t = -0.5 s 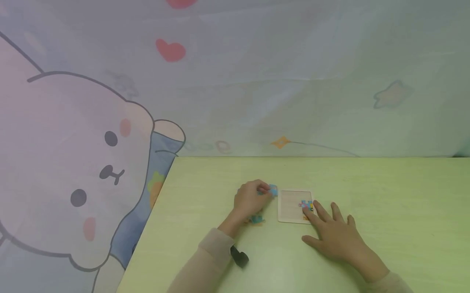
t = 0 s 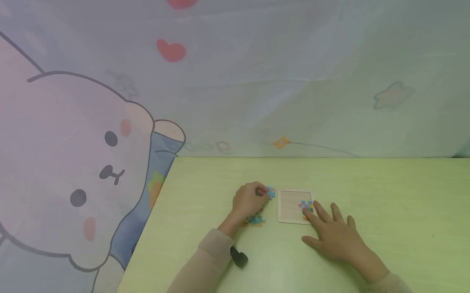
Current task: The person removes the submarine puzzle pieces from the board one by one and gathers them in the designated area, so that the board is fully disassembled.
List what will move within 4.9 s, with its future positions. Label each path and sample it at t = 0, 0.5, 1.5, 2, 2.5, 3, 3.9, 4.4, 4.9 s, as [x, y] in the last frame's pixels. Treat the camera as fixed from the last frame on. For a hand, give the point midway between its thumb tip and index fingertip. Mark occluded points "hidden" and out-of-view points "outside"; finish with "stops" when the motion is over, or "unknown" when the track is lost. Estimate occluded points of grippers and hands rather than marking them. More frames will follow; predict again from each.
blue and pink edge puzzle piece: [307, 206] [307, 206] [307, 206] [308, 205] [308, 204] [284, 196] [271, 206] [272, 206] hidden
left hand: [265, 192] [269, 190] [299, 201] [299, 201] [298, 198] [277, 191] [264, 200] [266, 198] [285, 202]

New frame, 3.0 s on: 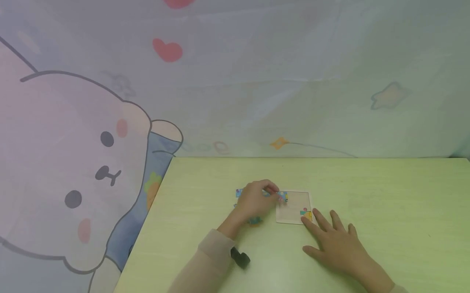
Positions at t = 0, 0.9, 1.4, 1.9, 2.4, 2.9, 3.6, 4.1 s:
blue and pink edge puzzle piece: [282, 197] [269, 207] [269, 207] hidden hidden hidden hidden hidden
yellow corner puzzle piece: [307, 215] [307, 215] [307, 215] [307, 215] [308, 216] [308, 215] [297, 213] [273, 214]
left hand: [275, 192] [262, 200] [263, 199] [283, 203] [299, 209] [299, 208] [288, 203] [268, 204]

